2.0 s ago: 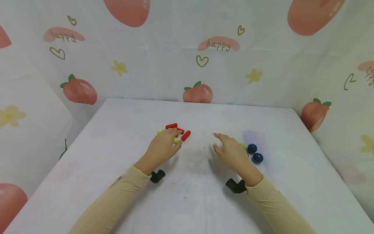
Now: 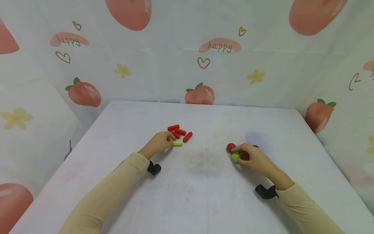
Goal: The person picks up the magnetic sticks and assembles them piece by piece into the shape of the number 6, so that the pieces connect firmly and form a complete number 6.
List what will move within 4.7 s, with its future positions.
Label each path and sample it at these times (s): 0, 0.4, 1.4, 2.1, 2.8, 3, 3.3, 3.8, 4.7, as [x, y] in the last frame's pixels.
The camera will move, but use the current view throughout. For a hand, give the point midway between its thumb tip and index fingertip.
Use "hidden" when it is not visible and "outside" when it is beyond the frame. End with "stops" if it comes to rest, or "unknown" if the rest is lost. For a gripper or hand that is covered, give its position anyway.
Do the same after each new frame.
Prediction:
yellow-green magnetic stick: [176, 144] [177, 144] [187, 144] [200, 145] [202, 147] stops
green magnetic ball: [236, 158] [235, 158] [235, 158] [235, 157] [235, 158] [235, 158] [235, 158] [230, 150] [215, 142]
left hand: [172, 143] [171, 144] [181, 145] [196, 146] stops
right hand: [234, 158] [234, 158] [233, 159] [233, 159] [233, 160] [233, 159] [233, 160] [228, 151] [212, 140]

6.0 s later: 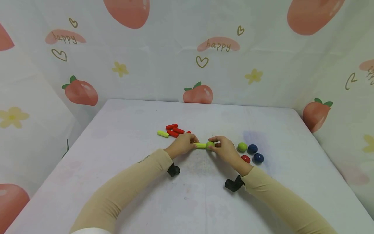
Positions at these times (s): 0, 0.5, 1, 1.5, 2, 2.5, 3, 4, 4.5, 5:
red magnetic ball: [245, 159] [245, 159] [245, 159] [245, 159] [245, 159] [245, 161] [243, 163] [235, 153] [219, 151] [205, 154]
right hand: [208, 144] [207, 144] [209, 143] [228, 138] [241, 147] [242, 157] [241, 162] [232, 154] [216, 150] [202, 154]

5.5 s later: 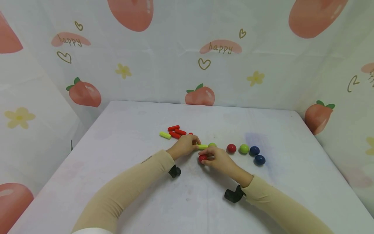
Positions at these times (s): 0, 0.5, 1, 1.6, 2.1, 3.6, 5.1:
left hand: [197, 148] [197, 148] [197, 148] [197, 148] [197, 148] [197, 147] [199, 155]
right hand: [200, 160] [199, 160] [200, 160] [200, 159] [204, 150] [208, 147] [209, 147]

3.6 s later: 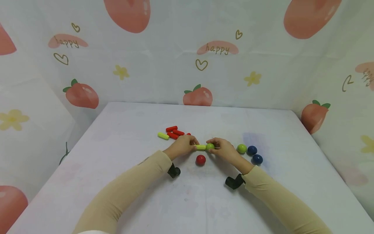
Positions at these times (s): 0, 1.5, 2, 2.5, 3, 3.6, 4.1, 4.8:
red magnetic ball: [200, 160] [198, 155] [189, 146] stops
left hand: [195, 148] [197, 155] [187, 145] [187, 145] [188, 146] [188, 146] [185, 144] [162, 127]

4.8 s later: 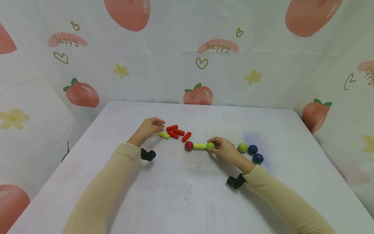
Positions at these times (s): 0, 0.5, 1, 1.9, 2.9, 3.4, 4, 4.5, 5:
yellow-green magnetic stick: [164, 135] [164, 135] [163, 135] [178, 144] [186, 157] stops
left hand: [162, 126] [163, 135] [162, 137] [176, 145] [186, 156] stops

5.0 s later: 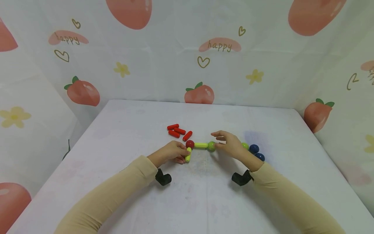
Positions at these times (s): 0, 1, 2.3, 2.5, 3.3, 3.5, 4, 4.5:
dark blue magnetic ball: [260, 157] [260, 157] [258, 161] [256, 160] [237, 156] [229, 157] [208, 163] [194, 166]
right hand: [212, 140] [255, 137] [254, 162] [252, 161] [233, 157] [225, 158] [204, 163] [190, 167]

